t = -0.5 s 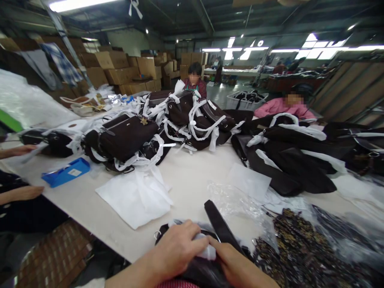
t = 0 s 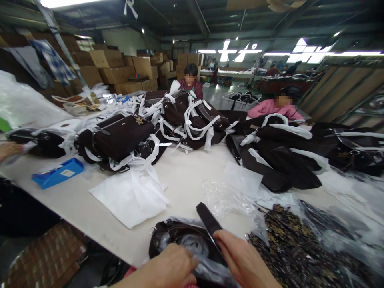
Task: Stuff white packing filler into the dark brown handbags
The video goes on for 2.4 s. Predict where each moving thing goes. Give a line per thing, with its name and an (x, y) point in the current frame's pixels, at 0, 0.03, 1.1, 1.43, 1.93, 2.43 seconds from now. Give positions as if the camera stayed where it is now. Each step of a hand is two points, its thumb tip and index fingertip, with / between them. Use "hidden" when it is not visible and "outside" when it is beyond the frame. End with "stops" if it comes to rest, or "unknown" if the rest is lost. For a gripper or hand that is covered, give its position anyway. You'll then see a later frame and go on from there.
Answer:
dark brown handbag with wrapped handles: (191, 253) (190, 254) (201, 257) (202, 253) (204, 258) (204, 260)
translucent white packing filler: (197, 251) (196, 251) (202, 239) (204, 238) (208, 237) (208, 237)
left hand: (197, 278)/(197, 269) (197, 280)/(194, 277) (209, 253)/(204, 262) (195, 239)/(197, 245) (243, 263)/(254, 265) (256, 275)/(250, 278)
right hand: (221, 246)/(212, 239) (223, 242)/(216, 236) outside/(225, 286) (266, 277)/outside (261, 272)/(252, 272) (251, 262)/(245, 260)

